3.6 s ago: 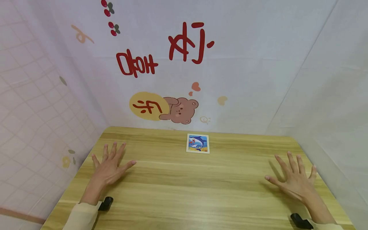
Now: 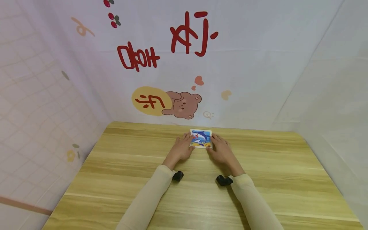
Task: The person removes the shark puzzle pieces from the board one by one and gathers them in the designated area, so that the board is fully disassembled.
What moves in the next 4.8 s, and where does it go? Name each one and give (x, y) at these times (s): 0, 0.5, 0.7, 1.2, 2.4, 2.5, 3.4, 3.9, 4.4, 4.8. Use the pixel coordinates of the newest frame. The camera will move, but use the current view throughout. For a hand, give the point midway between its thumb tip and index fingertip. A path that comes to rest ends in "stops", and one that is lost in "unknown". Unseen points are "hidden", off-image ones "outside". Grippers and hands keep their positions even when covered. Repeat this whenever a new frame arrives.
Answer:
shark puzzle board: (201, 139) (200, 141) (200, 143) (199, 149) (197, 168) stops
light blue corner puzzle piece: (207, 134) (207, 136) (206, 138) (205, 143) (204, 161) stops
dark blue shark fin puzzle piece: (201, 133) (201, 135) (200, 138) (199, 142) (197, 160) stops
blue and white shark nose puzzle piece: (195, 134) (194, 136) (194, 138) (193, 143) (190, 161) (190, 161) hidden hidden hidden hidden
blue shark body puzzle piece: (207, 139) (206, 142) (206, 143) (206, 149) (205, 168) stops
left hand: (194, 141) (194, 144) (193, 146) (193, 153) (190, 174) (190, 173) (202, 174) stops
right hand: (209, 143) (209, 146) (208, 148) (208, 154) (207, 174) (207, 174) (206, 161) stops

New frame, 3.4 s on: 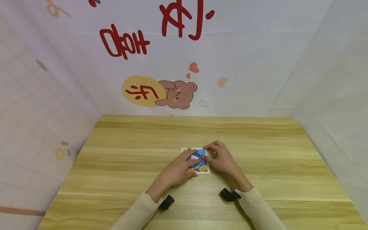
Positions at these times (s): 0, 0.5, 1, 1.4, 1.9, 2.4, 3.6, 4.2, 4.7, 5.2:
light blue corner puzzle piece: (202, 153) (201, 153) (201, 154) (201, 153) (202, 153) (218, 147) (258, 147) stops
right hand: (203, 154) (203, 156) (203, 156) (204, 155) (205, 153) (220, 147) (261, 145) (260, 144) (255, 140) (237, 139)

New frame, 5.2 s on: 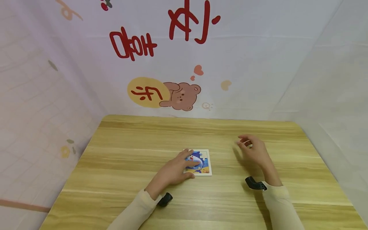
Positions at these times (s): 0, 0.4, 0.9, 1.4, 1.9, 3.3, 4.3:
dark blue shark fin puzzle piece: (197, 155) (197, 155) (197, 155) (197, 155) (198, 153) (206, 149) (243, 145)
right hand: (240, 141) (225, 143) (208, 152) (201, 156) (200, 156) (210, 150) (247, 146)

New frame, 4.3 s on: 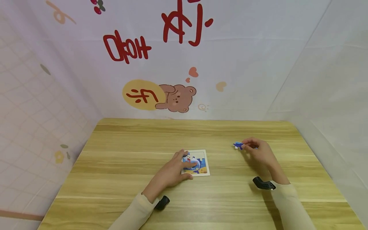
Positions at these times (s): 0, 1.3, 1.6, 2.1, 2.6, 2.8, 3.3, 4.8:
right hand: (243, 146) (249, 148) (250, 144) (237, 143) (215, 147) (208, 148) (193, 154) (188, 160)

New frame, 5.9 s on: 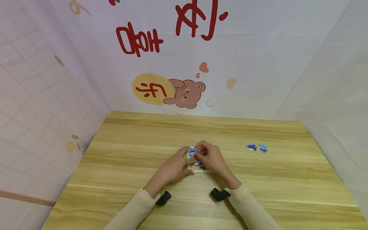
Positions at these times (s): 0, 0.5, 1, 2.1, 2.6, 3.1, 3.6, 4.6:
blue and white shark nose puzzle piece: (194, 151) (204, 148) (223, 144) (240, 145) stops
right hand: (194, 152) (205, 150) (224, 146) (243, 146) (244, 146) (247, 139) (234, 143) (210, 160)

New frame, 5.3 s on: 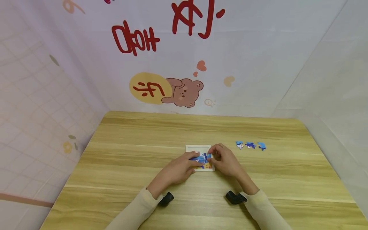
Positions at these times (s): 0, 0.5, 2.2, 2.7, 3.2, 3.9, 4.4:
blue shark body puzzle piece: (208, 157) (211, 154) (264, 154) (264, 156) (264, 157) (264, 158) hidden
right hand: (209, 158) (213, 156) (269, 154) (269, 155) (269, 156) (266, 150) (246, 147)

